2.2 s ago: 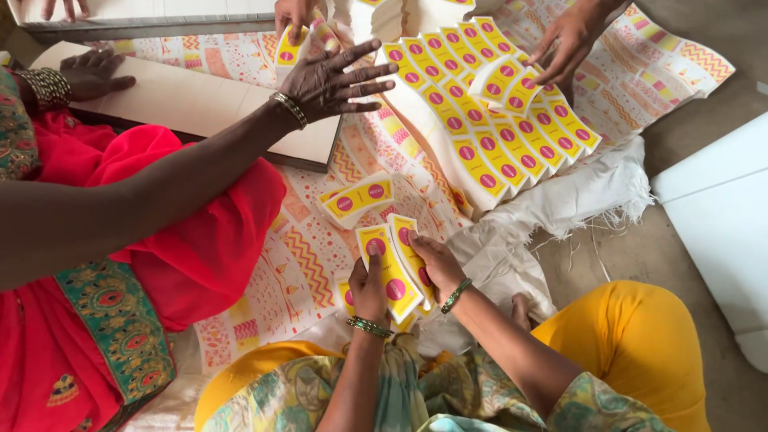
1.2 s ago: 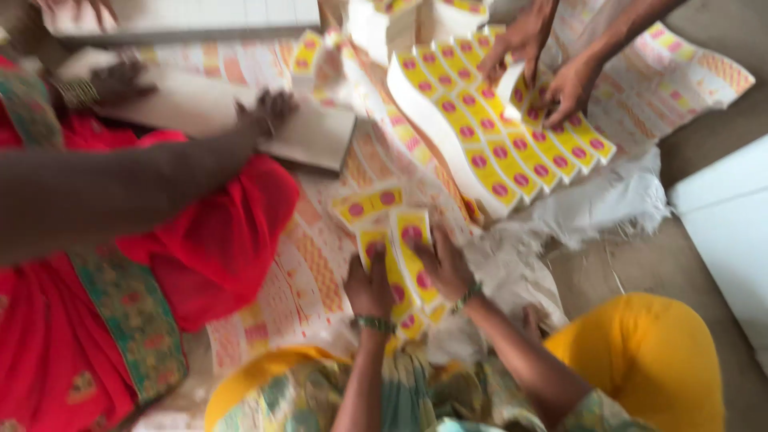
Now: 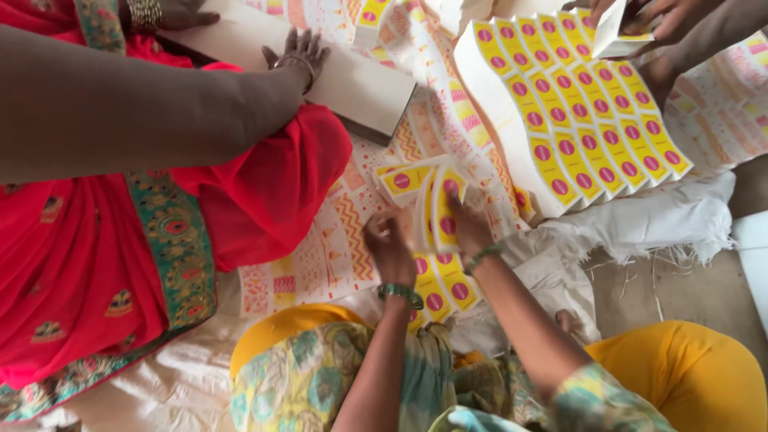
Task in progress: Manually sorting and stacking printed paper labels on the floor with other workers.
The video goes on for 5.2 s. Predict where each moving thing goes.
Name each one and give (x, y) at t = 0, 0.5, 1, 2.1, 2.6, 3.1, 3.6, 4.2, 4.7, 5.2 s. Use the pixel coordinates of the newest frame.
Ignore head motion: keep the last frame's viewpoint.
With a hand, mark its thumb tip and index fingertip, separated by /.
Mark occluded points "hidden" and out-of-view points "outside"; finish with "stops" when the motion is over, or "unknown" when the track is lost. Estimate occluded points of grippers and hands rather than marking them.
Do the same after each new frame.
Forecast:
bunch of yellow labels: (439, 286) (439, 286) (439, 286) (434, 283) (470, 255) (483, 247) (478, 251) (467, 261) (458, 262) (454, 268)
small stack of yellow labels: (446, 206) (425, 179) (419, 172) (421, 165) stops
left hand: (394, 215)/(389, 216) (380, 220)/(379, 220) (377, 222)/(373, 223) (393, 262)/(349, 255) (406, 252)/(388, 242) (433, 249)/(419, 238) (443, 254)/(431, 249) (449, 252)/(436, 249) (410, 254)/(402, 240) (401, 251)/(389, 251)
right hand: (447, 192)/(436, 205) (436, 175)/(436, 185) (427, 169)/(423, 180) (462, 255)/(480, 232) (480, 238)/(490, 220) (484, 235)/(493, 218) (477, 236)/(491, 219) (462, 245)/(471, 227) (475, 234)/(479, 221) (472, 240)/(469, 235)

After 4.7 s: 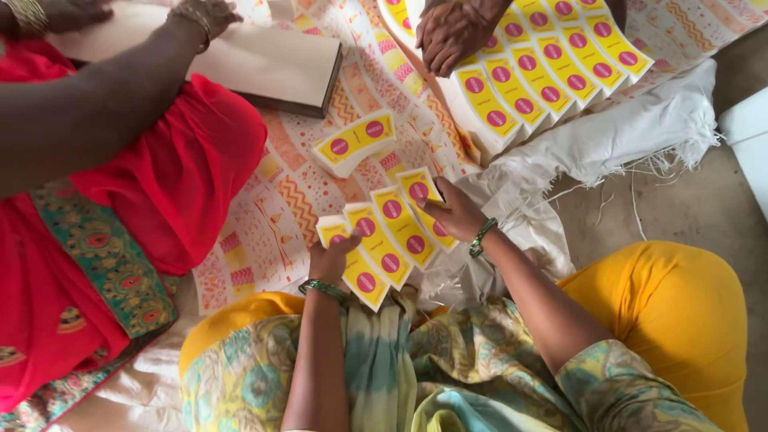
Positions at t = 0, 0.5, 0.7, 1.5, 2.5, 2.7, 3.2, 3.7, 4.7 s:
bunch of yellow labels: (384, 238) (386, 240) (385, 240) (355, 253) (376, 241) (377, 253) (381, 261) (385, 243) (401, 252)
small stack of yellow labels: hidden hidden hidden (485, 201) (383, 173) stops
left hand: (357, 235)/(350, 223) (355, 233)/(348, 235) (357, 237)/(356, 236) (339, 239)/(345, 241) (358, 232)/(349, 229) (362, 237)/(352, 234) (379, 251)/(367, 239) (381, 245)/(370, 233) (387, 266)/(371, 242)
right hand: (422, 203)/(427, 187) (424, 208)/(424, 204) (424, 209)/(425, 207) (471, 182)/(474, 179) (403, 207)/(408, 200) (398, 229)/(405, 208) (395, 238)/(408, 215) (398, 233)/(416, 205) (409, 252)/(430, 243)

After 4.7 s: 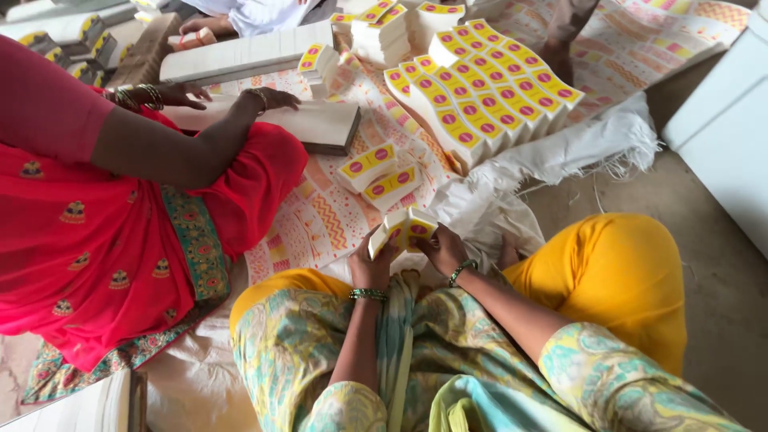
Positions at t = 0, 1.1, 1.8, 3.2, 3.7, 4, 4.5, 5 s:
bunch of yellow labels: (403, 232) (397, 220) (395, 206) (319, 212) (357, 215) (412, 228) (417, 208) (416, 192)
small stack of yellow labels: hidden hidden hidden (431, 183) (402, 178) stops
left hand: (394, 244)/(382, 227) (397, 221)/(389, 214) (389, 210)/(382, 206) (315, 211)/(299, 212) (352, 214)/(344, 212) (404, 226)/(399, 224) (411, 209)/(408, 209) (408, 192)/(397, 189)
right hand: (414, 244)/(432, 240) (416, 212)/(427, 200) (424, 180)/(440, 184) (443, 172)/(445, 177) (425, 198)/(429, 203) (417, 229)/(418, 226) (425, 212)/(432, 202) (418, 205)/(425, 190)

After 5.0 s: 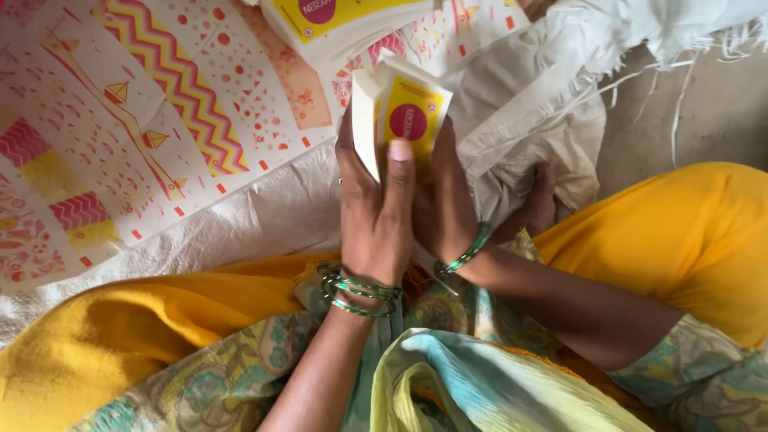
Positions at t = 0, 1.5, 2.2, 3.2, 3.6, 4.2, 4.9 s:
bunch of yellow labels: (398, 122) (232, 175) (296, 147) (329, 165) (320, 181) (340, 167) (323, 146)
small stack of yellow labels: hidden (487, 143) (334, 41) outside stops
left hand: (397, 144)/(350, 103) (190, 143)/(236, 142) (250, 120)/(274, 121) (331, 128)/(303, 101) (339, 161)/(313, 138) (339, 184)/(321, 125) (340, 176)/(299, 123)
right hand: (397, 149)/(408, 110) (500, 50)/(480, 65) (359, 21)/(372, 33) (372, 118)/(379, 122) (357, 148)/(360, 145) (354, 178)/(327, 116) (342, 175)/(300, 120)

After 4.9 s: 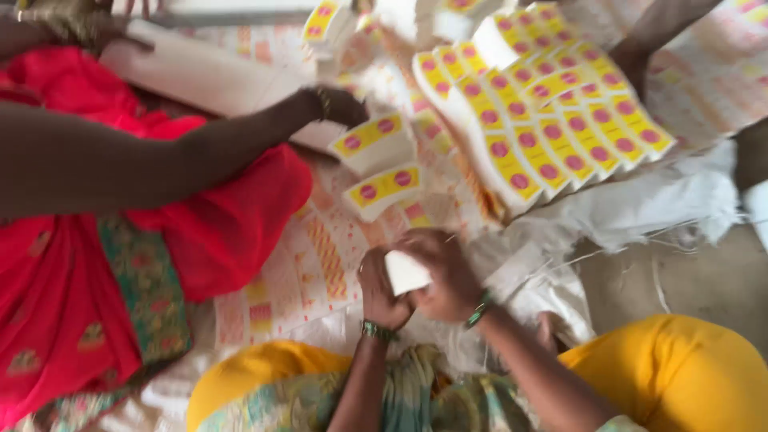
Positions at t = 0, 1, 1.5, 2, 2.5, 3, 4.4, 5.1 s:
bunch of yellow labels: (407, 271) (385, 268) (404, 259) (378, 237) (381, 239) stops
left hand: (418, 295)/(395, 258) (412, 274)/(388, 244) (393, 277)/(385, 242) (360, 242)/(342, 234) (369, 243)/(332, 235) (364, 246)/(328, 226) (352, 240)/(342, 232) (347, 237)/(341, 232)
right hand: (417, 290)/(394, 253) (405, 279)/(377, 243) (418, 274)/(407, 237) (403, 230)/(405, 213) (404, 234)/(427, 216) (528, 212)/(539, 196) (514, 210)/(529, 184) (511, 209)/(524, 186)

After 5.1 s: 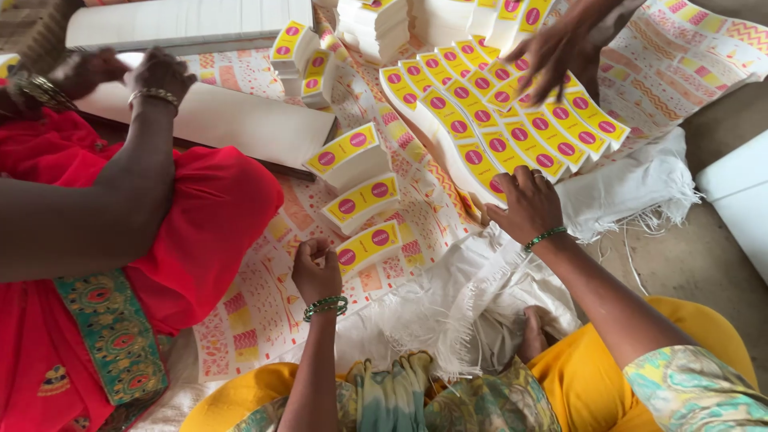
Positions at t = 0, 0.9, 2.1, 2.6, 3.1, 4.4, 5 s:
long strip stack of yellow labels: (474, 156) (466, 148) (471, 136) (445, 145) (457, 174) (565, 356) (387, 287)
left hand: (330, 248)/(323, 243) (331, 247)/(326, 241) (345, 242)/(344, 235) (453, 152)/(473, 141) (415, 169)/(438, 159) (537, 374)/(523, 321) (375, 314)/(364, 275)
right hand: (490, 208)/(501, 184) (501, 193)/(509, 173) (494, 174)/(510, 150) (472, 188)/(489, 162) (486, 199)/(492, 176) (648, 390)/(601, 311) (446, 286)/(436, 259)

